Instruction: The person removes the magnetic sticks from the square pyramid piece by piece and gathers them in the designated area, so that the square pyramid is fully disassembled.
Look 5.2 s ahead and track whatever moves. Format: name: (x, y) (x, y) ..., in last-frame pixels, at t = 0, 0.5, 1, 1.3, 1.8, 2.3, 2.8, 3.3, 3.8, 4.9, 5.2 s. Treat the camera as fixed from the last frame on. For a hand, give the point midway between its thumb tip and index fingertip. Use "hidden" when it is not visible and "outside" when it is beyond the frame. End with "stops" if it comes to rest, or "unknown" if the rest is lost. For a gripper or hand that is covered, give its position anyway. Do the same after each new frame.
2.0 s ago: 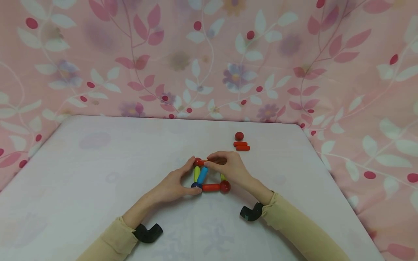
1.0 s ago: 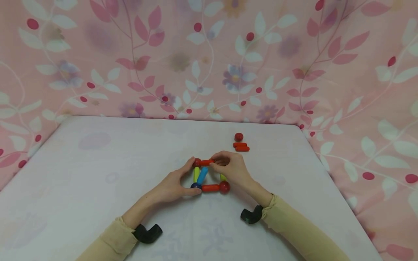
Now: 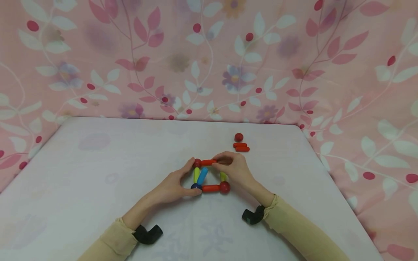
red magnetic stick: (208, 162) (217, 160) (225, 160) (231, 160) (239, 160) (243, 156) stops
right hand: (212, 163) (220, 160) (229, 159) (235, 159) (242, 159) (248, 156) (247, 155) (247, 155) (247, 155) (245, 147) (219, 155)

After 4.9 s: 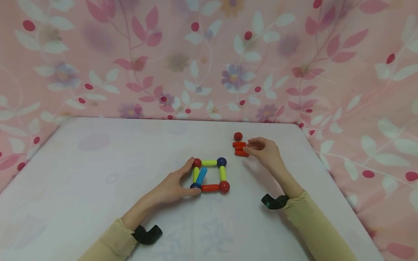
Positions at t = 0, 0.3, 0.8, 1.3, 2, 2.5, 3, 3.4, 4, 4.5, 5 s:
light blue magnetic stick: (202, 175) (202, 175) (202, 176) (202, 177) (206, 179) (208, 180) (208, 180) (209, 180) (212, 176) (228, 164) (240, 158)
right hand: (244, 146) (218, 154) (202, 171) (200, 174) (203, 181) (205, 183) (206, 183) (206, 183) (209, 179) (226, 166) (240, 158)

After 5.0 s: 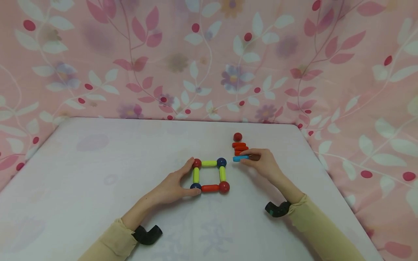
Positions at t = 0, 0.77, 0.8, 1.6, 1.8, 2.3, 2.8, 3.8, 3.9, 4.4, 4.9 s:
light blue magnetic stick: (240, 158) (244, 159) (244, 159) (246, 159) (246, 158) (246, 158) (251, 158) stops
right hand: (239, 158) (246, 160) (247, 160) (249, 159) (250, 159) (251, 158) (229, 149) (215, 164) (215, 165) (217, 163) (218, 161)

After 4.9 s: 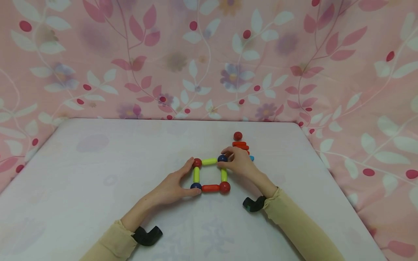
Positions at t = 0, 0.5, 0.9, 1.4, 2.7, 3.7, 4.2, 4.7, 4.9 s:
dark blue magnetic ball: (223, 159) (222, 159) (223, 158) (224, 155) (212, 139) stops
right hand: (218, 160) (217, 160) (219, 160) (220, 156) (209, 139) (209, 139) (210, 139) (219, 155) (222, 165)

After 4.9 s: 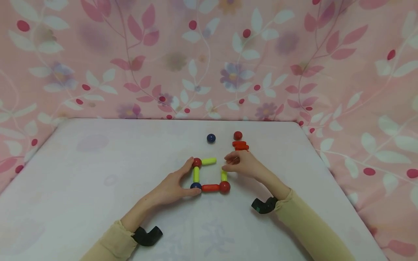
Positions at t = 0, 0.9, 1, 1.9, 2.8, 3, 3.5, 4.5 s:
yellow magnetic stick: (224, 175) (224, 173) (224, 172) (230, 171) (235, 174) (235, 173) (238, 172) (247, 166)
right hand: (222, 165) (222, 174) (221, 174) (225, 173) (227, 178) (227, 178) (230, 175) (248, 166)

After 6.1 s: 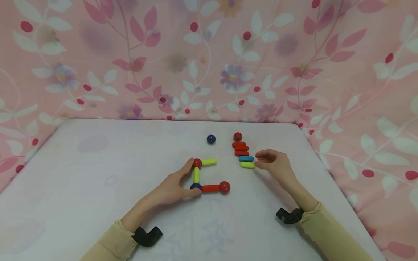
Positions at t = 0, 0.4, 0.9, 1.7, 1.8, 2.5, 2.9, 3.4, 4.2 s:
red magnetic ball: (225, 187) (225, 187) (224, 186) (224, 181) (224, 181) (226, 179) (226, 179) (228, 171) (218, 148)
right hand: (254, 160) (228, 170) (219, 189) (217, 185) (217, 184) (219, 183) (220, 183) (222, 173) (214, 148)

